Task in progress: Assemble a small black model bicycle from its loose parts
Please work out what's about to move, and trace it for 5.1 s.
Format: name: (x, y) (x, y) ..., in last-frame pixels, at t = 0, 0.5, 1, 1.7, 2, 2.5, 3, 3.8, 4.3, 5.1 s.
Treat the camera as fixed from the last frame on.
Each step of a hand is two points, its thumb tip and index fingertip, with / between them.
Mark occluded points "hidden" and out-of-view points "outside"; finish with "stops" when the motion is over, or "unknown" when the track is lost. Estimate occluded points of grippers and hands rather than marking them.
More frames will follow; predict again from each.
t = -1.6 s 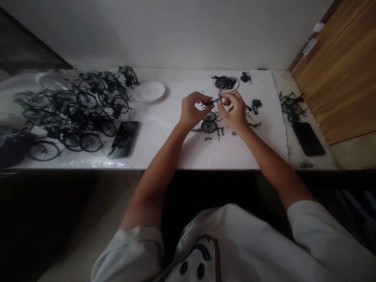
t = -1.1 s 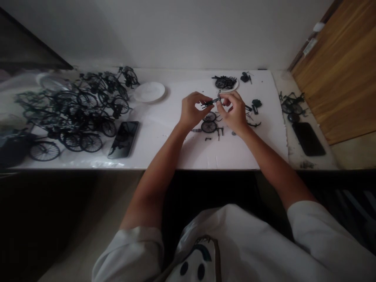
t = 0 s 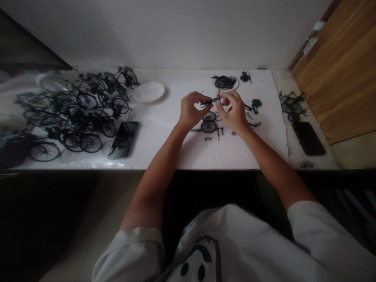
black model bicycle frame with handlebar: (209, 102) (209, 101) (209, 102) (209, 102) (209, 102) (209, 102) (209, 102) (208, 101) (202, 98) (203, 99)
right hand: (215, 101)/(217, 98) (216, 102)/(217, 98) (216, 101)/(217, 98) (216, 101)/(218, 98) (216, 101)/(218, 98) (215, 101)/(217, 98) (215, 101)/(217, 98) (216, 101)/(217, 96) (212, 112)/(212, 110) (219, 126)/(217, 125)

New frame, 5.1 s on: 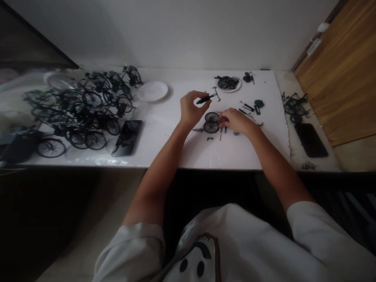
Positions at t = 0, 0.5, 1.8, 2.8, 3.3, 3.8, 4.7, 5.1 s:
black model bicycle frame with handlebar: (206, 99) (205, 99) (204, 99) (203, 98) (201, 96) (201, 96) (200, 96) (199, 94)
left hand: (209, 101)/(208, 96) (208, 101)/(208, 96) (207, 101)/(206, 96) (206, 100)/(205, 95) (204, 99)/(203, 94) (204, 99)/(204, 93) (204, 98)/(202, 92) (204, 94)/(200, 91)
right hand: (221, 126)/(219, 125) (219, 125)/(220, 123) (219, 119)/(216, 119) (221, 121)/(218, 123) (221, 122)/(217, 122) (220, 122)/(217, 122) (209, 134)/(204, 114) (210, 133)/(206, 118)

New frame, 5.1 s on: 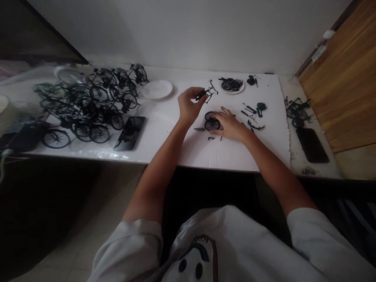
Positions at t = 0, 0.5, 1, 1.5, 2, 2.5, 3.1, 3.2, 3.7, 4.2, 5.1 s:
black spoked model wheel: (211, 116) (211, 116) (211, 116) (211, 116) (211, 116) (211, 116) (214, 116) (215, 115) (216, 116) (217, 115) (220, 115)
right hand: (211, 133)/(208, 118) (213, 122)/(207, 118) (216, 121)/(211, 117) (227, 112)/(224, 114) (218, 123)/(217, 124) (222, 126)/(212, 124) (217, 127)/(208, 126) (217, 123)/(209, 125) (214, 128)/(209, 125) unknown

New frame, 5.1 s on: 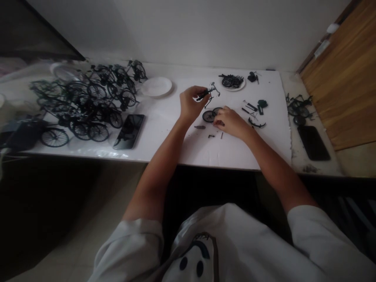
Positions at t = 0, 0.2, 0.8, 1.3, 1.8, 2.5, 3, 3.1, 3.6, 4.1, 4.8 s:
black model bicycle frame with handlebar: (204, 94) (204, 95) (206, 90) (214, 102) (212, 110) (210, 113) (210, 112) (210, 111) (211, 109) (212, 106) (212, 105)
thin wire-like bicycle part: hidden hidden (217, 110) (228, 99) (223, 104) (221, 109) (226, 101) (225, 101) (221, 103) stops
left hand: (208, 96)/(207, 91) (208, 97)/(207, 91) (205, 84)/(202, 84) (212, 100)/(210, 100) (216, 108)/(212, 106) (216, 111)/(212, 109) (216, 110)/(214, 107) (217, 110)/(215, 106) (219, 110)/(217, 105) (220, 107)/(218, 103) (221, 105)/(218, 104)
right hand: (216, 124)/(213, 127) (216, 124)/(214, 126) (221, 112)/(216, 115) (229, 98)/(226, 99) (227, 100)/(226, 103) (220, 106)/(223, 108) (225, 98)/(226, 99) (225, 98)/(225, 99) (221, 101)/(222, 103) stops

